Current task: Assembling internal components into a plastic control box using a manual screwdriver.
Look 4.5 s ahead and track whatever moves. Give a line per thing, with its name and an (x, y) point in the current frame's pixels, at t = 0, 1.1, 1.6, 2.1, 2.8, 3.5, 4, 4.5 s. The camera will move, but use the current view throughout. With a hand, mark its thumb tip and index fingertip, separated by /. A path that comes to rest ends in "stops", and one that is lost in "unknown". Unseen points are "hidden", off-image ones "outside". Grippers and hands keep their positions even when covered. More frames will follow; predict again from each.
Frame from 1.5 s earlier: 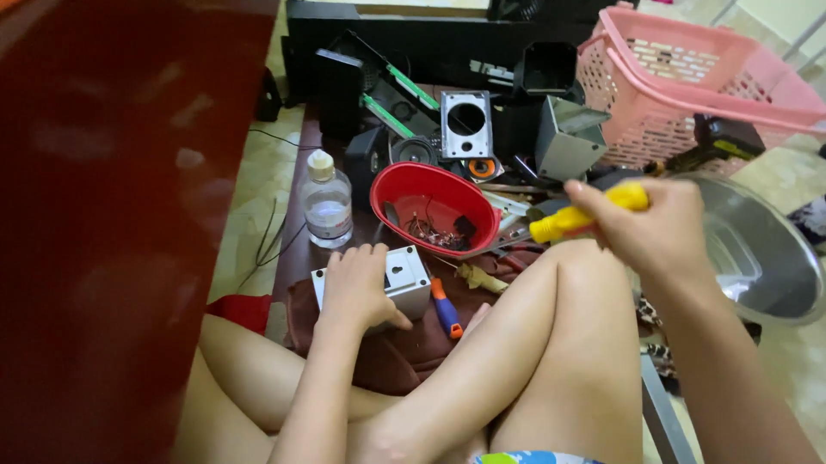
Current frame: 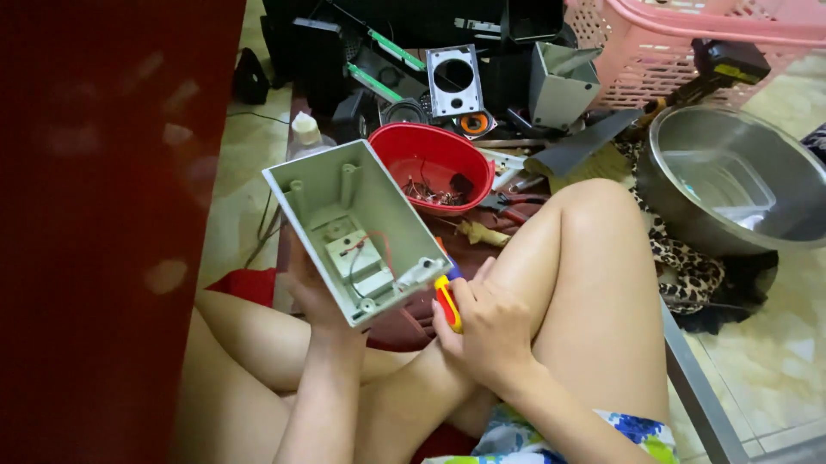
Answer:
grey plastic box with red and black wires: (357, 232) (360, 220) (410, 196) (316, 219) (352, 243) (365, 254) (392, 238) (396, 240)
yellow and red screwdriver: (447, 300) (415, 302) (390, 320) (365, 337) stops
left hand: (295, 233)/(317, 214) (285, 218)/(332, 207) (351, 187)/(379, 186) (264, 207)/(298, 202) (278, 250)/(293, 236) (291, 249)/(317, 236) (231, 239)/(235, 242) (239, 257)/(240, 252)
right hand: (440, 301)/(455, 285) (411, 315)/(411, 288) (438, 249)/(430, 247) (417, 276)/(422, 285) (443, 204)/(434, 187) (430, 216)/(403, 234) (418, 241)/(421, 254) (419, 242)/(420, 250)

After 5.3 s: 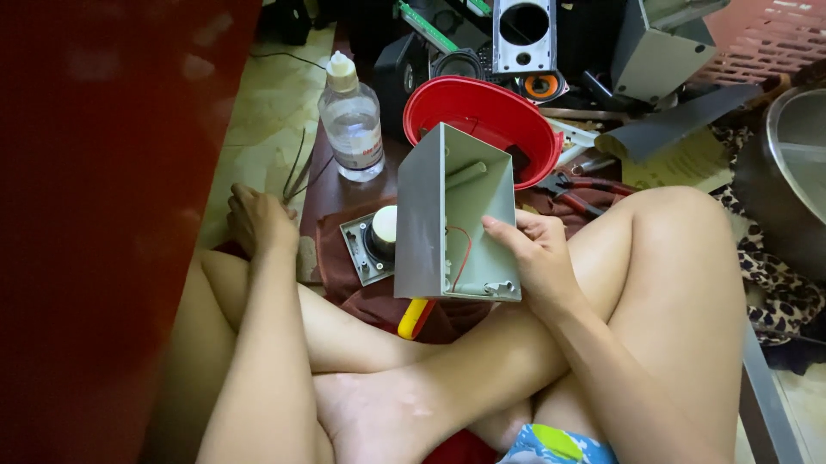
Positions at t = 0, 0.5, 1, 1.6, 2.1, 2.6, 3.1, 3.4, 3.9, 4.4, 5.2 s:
grey plastic box with red and black wires: (456, 214) (463, 211) (477, 204) (446, 209) (429, 220) (420, 278) (414, 282) (414, 279) (421, 278) (428, 270) (429, 276)
blue and orange screwdriver: (474, 244) (474, 244) (474, 244) (474, 244) (474, 244) (474, 244) (474, 244) (469, 227) (486, 228) (572, 147) (368, 157)
left hand: (285, 211)/(273, 216) (295, 195)/(294, 203) (455, 101)/(442, 74) (367, 187)/(410, 193) (356, 203)/(403, 195) (340, 200)/(386, 196) (357, 215)/(393, 211) (356, 220)/(386, 216) (362, 220)/(389, 216) (379, 223)/(409, 216) (372, 223)/(398, 223)
right hand: (484, 221)/(480, 224) (493, 217)/(490, 219) (507, 215)/(505, 219) (473, 213)/(468, 213) (455, 226)/(445, 219) (454, 255)/(437, 260) (507, 222)/(512, 224) (473, 241)/(499, 241) (489, 235)/(514, 232) (612, 120)/(592, 120) (386, 128)/(416, 121)

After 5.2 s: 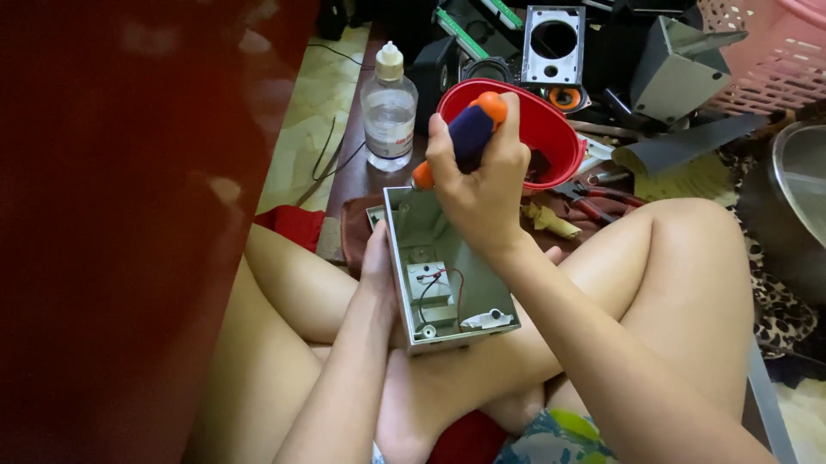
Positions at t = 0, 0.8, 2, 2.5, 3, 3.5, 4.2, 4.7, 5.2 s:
grey plastic box with red and black wires: (447, 273) (452, 271) (454, 268) (457, 270) (448, 265) (549, 249) (519, 202) (493, 199) (373, 189)
blue and orange screwdriver: (461, 140) (462, 139) (530, 230) (525, 230) (529, 217) stops
left hand: (394, 218)/(419, 220) (403, 219)/(412, 222) (403, 221)/(415, 215) (410, 218)/(426, 215) (398, 209)/(422, 213) (385, 167)/(421, 161) (489, 167)/(508, 201) (475, 171)/(476, 159) (337, 193)/(351, 169)
right hand: (436, 122)/(467, 117) (425, 128)/(459, 128) (524, 219)/(543, 223) (526, 217)/(555, 215) (467, 256)/(474, 229) (576, 240)/(567, 243) (559, 196)/(565, 147) (540, 187)/(553, 125) (520, 202)/(519, 186)

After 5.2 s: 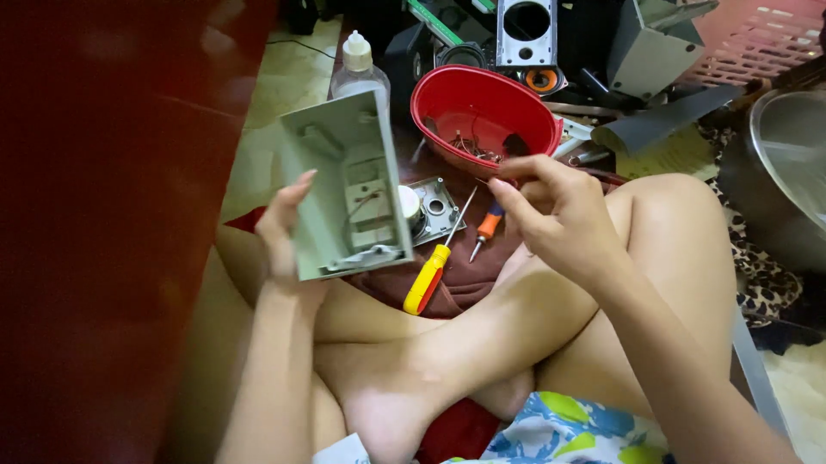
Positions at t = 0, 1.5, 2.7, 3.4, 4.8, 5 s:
grey plastic box with red and black wires: (346, 186) (346, 226) (337, 201) (416, 234) (454, 223) (451, 219)
yellow and red screwdriver: (431, 271) (431, 271) (435, 264) (639, 157) (638, 164) (606, 173)
left hand: (307, 191)/(324, 166) (290, 205)/(301, 204) (278, 194)/(301, 183) (399, 215)/(410, 230) (439, 278)/(421, 183) (431, 268)/(422, 178)
right hand: (493, 191)/(493, 175) (391, 161)/(396, 162) (457, 271)/(439, 249) (665, 150)/(659, 155) (678, 142)/(655, 151) (636, 147)/(620, 155)

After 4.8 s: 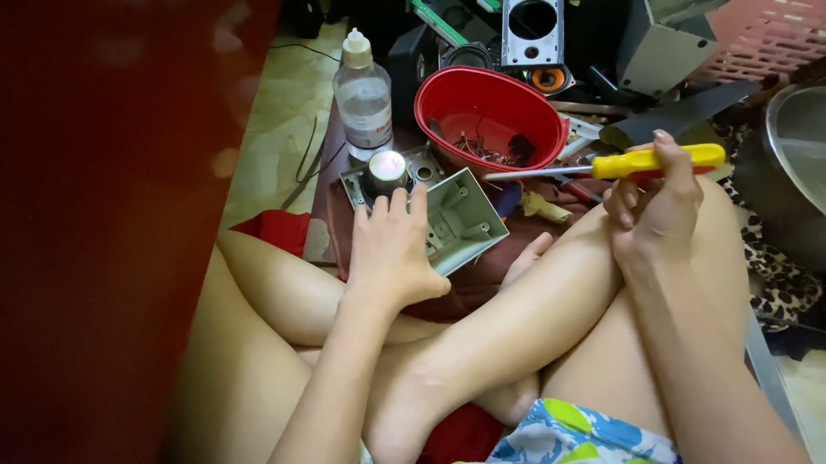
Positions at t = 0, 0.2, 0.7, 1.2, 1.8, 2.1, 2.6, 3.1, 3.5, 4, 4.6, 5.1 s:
grey plastic box with red and black wires: (449, 226) (444, 222) (432, 221) (432, 220) (432, 224) (429, 240) stops
yellow and red screwdriver: (630, 164) (596, 173) (489, 182) (484, 177) (466, 173) (452, 167) (435, 168) (426, 158) (437, 155) (434, 164) (437, 171) (442, 171)
left hand: (435, 281)/(415, 186) (427, 271)/(417, 181) (443, 269)/(413, 182) (446, 271)/(413, 182) (445, 269)/(414, 181) (470, 219)/(451, 176) (457, 213)/(455, 195) (452, 193)/(443, 163) (457, 198)/(447, 170) (453, 202)/(454, 178) (462, 205)/(450, 181) (461, 204)/(453, 181)
right hand: (670, 141)/(648, 150) (627, 146)/(611, 155) (482, 158)/(492, 159) (475, 153)/(485, 152) (450, 172)/(460, 163) (434, 168)/(445, 160) (416, 143)/(443, 148) (401, 134)/(427, 142) (411, 127)/(440, 122) (431, 131)/(420, 124) (426, 143)/(452, 127) (421, 152)/(436, 133)

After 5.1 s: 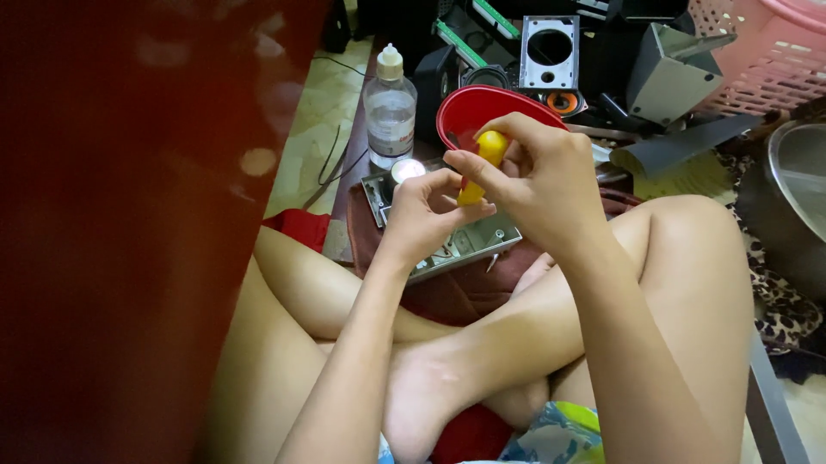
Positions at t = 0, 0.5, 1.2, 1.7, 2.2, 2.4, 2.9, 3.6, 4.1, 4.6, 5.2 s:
right hand: (458, 155)/(473, 138) (453, 160)/(450, 136) (476, 149)/(480, 129) (464, 145)/(502, 148) (457, 152)/(487, 123) (459, 150)/(497, 147) (458, 151)/(467, 127) (463, 160)/(456, 132) (454, 145)/(495, 160) (466, 147)/(481, 133) (473, 156)/(480, 125)

